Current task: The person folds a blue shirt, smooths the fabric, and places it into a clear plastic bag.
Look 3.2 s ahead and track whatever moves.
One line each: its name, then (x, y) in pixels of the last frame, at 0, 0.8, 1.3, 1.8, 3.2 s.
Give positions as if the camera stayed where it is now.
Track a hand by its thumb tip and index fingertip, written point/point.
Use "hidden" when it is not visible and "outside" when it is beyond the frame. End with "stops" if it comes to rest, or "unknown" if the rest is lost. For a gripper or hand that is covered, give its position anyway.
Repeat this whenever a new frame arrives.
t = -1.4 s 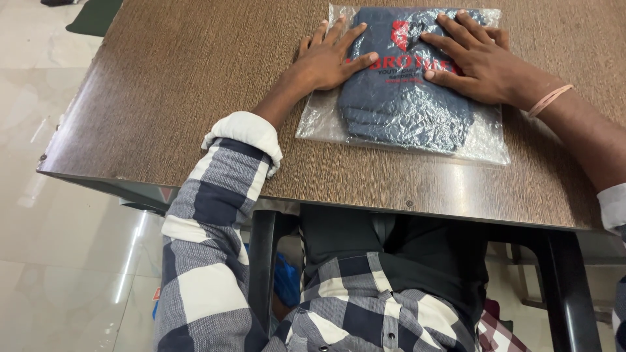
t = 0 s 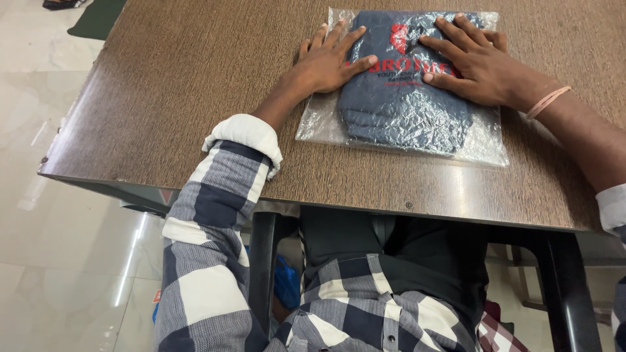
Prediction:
folded blue shirt in clear plastic bag: (405, 83) (405, 83) (405, 83) (409, 86) (442, 81)
left hand: (373, 65)/(361, 27) (372, 66)/(360, 28) (372, 66)/(360, 27) (385, 77)/(384, 32) (379, 67)/(376, 40)
right hand: (432, 82)/(426, 40) (432, 83)/(427, 40) (432, 82)/(427, 40) (433, 85)/(427, 40) (477, 43)/(514, 14)

